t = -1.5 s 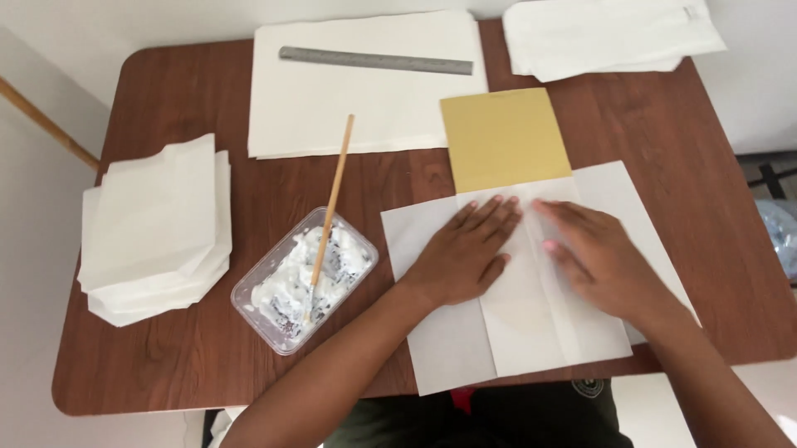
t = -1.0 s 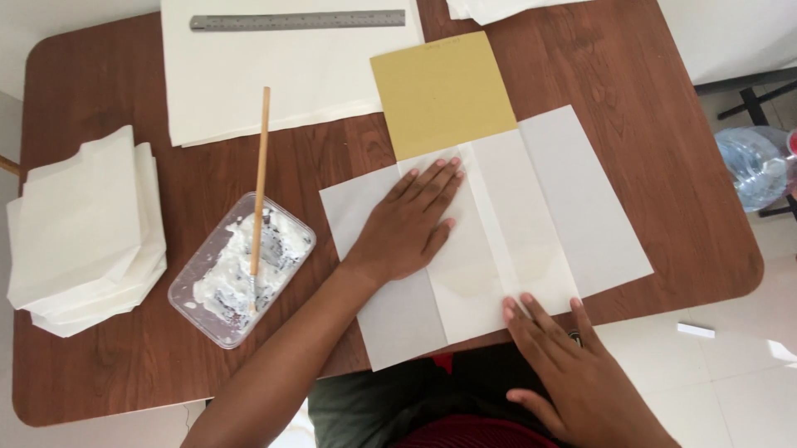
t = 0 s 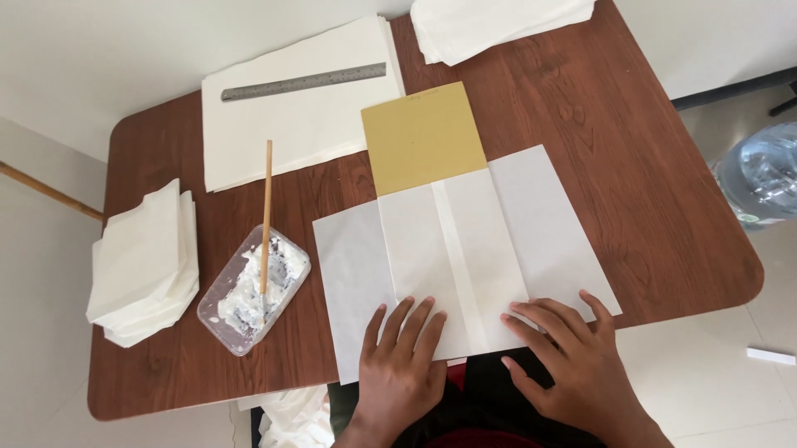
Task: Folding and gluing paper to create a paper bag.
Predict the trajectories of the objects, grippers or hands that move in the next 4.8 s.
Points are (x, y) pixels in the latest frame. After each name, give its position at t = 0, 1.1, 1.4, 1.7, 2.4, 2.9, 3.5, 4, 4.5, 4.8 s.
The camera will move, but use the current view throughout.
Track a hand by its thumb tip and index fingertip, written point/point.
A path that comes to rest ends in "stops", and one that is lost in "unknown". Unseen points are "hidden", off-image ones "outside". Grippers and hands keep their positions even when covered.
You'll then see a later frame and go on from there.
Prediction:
folded white paper bag: (453, 266) (440, 252) (436, 255) (436, 253) (431, 248) (436, 249) (439, 249) (443, 251) (447, 254) (447, 257)
left hand: (422, 351)/(442, 315) (443, 304)/(446, 253) (437, 301)/(446, 264) (424, 269)/(427, 284) (434, 245)/(425, 255) (438, 241)/(432, 244) (440, 236)/(437, 238) (440, 237)/(434, 240) (437, 231)/(439, 236) (437, 233)/(439, 236)
right hand: (504, 356)/(504, 322) (481, 298)/(459, 265) (474, 282)/(457, 249) (462, 272)/(457, 243) (458, 259)/(459, 251) (471, 243)/(471, 257) (469, 238)/(466, 254) (468, 242)/(469, 258) (465, 248)/(468, 249) (464, 250)/(466, 244)

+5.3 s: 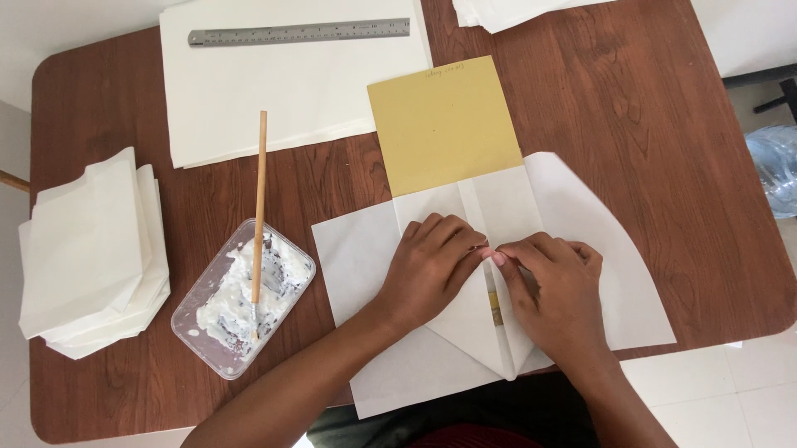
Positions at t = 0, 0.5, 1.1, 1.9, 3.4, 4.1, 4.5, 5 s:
left hand: (481, 250)/(483, 246) (484, 242)/(480, 245) (479, 253)/(479, 252) (472, 247)/(465, 247) (478, 249)/(480, 247) (469, 269)/(489, 238) (487, 241)/(482, 235) (482, 234)/(476, 233)
right hand: (500, 255)/(495, 253) (536, 281)/(540, 274) (501, 255)/(493, 253) (494, 243)/(490, 244) (508, 250)/(518, 263) (504, 246)/(512, 249) (503, 246)/(515, 253) (530, 257)/(544, 260)

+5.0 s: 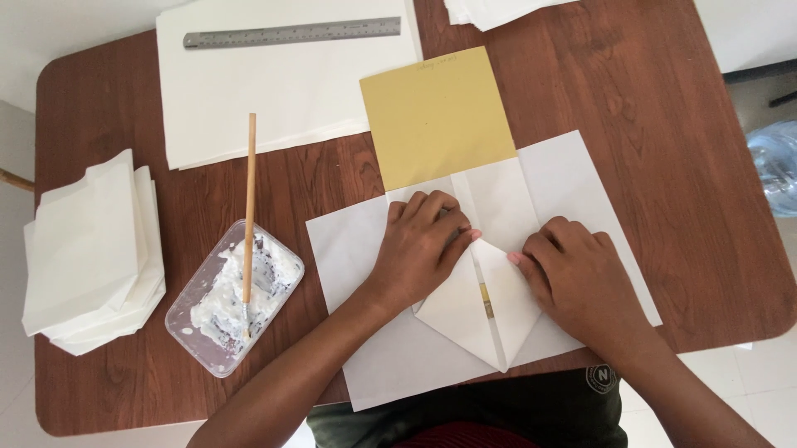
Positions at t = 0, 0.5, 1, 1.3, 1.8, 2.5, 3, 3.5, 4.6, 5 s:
left hand: (469, 234)/(463, 233) (472, 225)/(454, 228) (465, 250)/(485, 226) (457, 278)/(483, 240) (448, 272)/(475, 233) (450, 290)/(470, 233) (451, 333)/(469, 238) (453, 323)/(467, 229) (477, 255)/(469, 229) (467, 233)/(465, 229)
right hand: (518, 257)/(533, 260) (503, 329)/(492, 270) (509, 412)/(504, 325) (515, 403)/(505, 327) (441, 402)/(424, 312) outside/(466, 383) (473, 324)/(459, 259) (493, 308)/(477, 259) (483, 236)/(484, 245) (492, 237)/(499, 246)

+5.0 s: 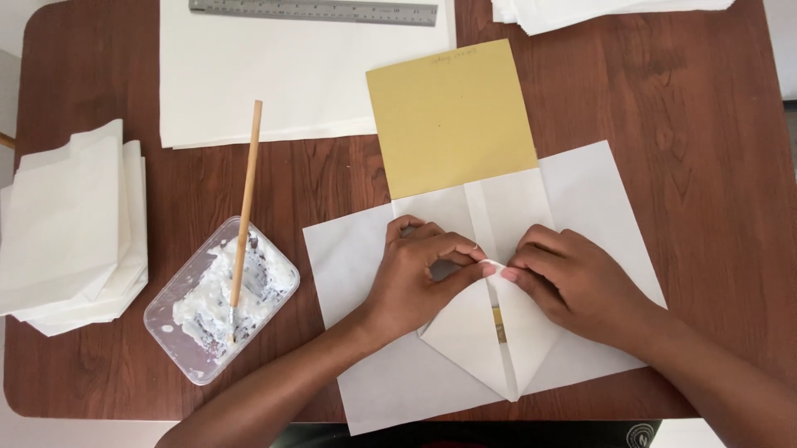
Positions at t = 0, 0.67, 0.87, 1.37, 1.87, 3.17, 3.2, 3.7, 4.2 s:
left hand: (486, 265)/(485, 260) (479, 267)/(479, 263) (478, 255)/(477, 255) (472, 291)/(495, 248) (469, 307)/(490, 242) (464, 314)/(492, 258) (465, 314)/(492, 258) (468, 322)/(493, 250) (477, 325)/(488, 254)
right hand: (511, 268)/(517, 279) (508, 269)/(518, 281) (505, 268)/(510, 275) (502, 261)/(512, 252) (498, 327)/(485, 272) outside/(477, 398) outside/(479, 397) (638, 395)/(643, 335) (313, 246)/(318, 221)

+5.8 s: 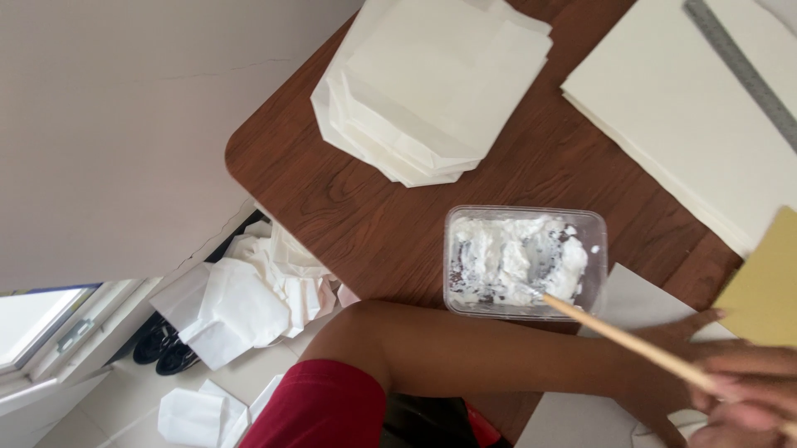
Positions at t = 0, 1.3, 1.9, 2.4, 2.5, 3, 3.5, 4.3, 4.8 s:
wooden glue brush: (648, 352) outside outside outside outside outside outside outside outside
left hand: outside/(760, 409) outside/(775, 437) outside/(770, 432) outside/(771, 433) stops
right hand: (725, 387)/(708, 377) outside outside outside outside outside outside outside outside

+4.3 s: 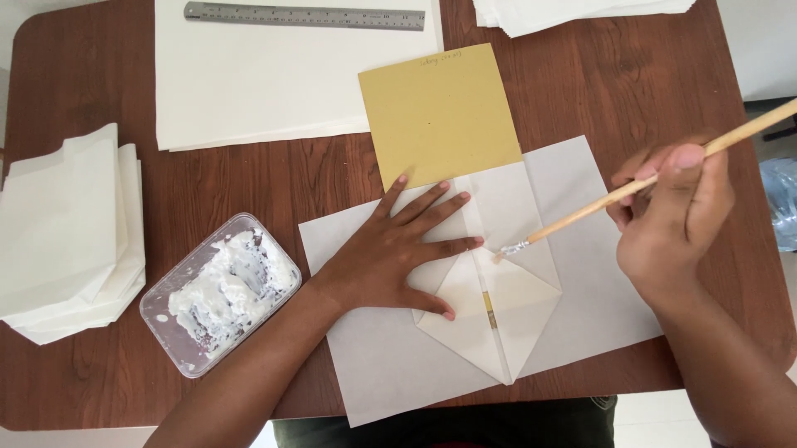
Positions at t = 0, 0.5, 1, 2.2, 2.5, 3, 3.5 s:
wooden glue brush: (630, 189) (629, 241) (629, 236) (612, 268) (622, 214) (624, 183) (409, 248)
left hand: (455, 318)/(483, 241) (455, 319)/(481, 239) (455, 319)/(481, 238) (455, 320)/(481, 238) (454, 320)/(481, 241) (449, 323)/(473, 239) (445, 317)/(462, 253)
right hand: (695, 156)/(651, 179) (676, 220)/(662, 236) (688, 217)/(659, 231) (631, 263)/(592, 257) (643, 205)/(608, 216) (732, 139)/(680, 158) (448, 232)/(448, 210)

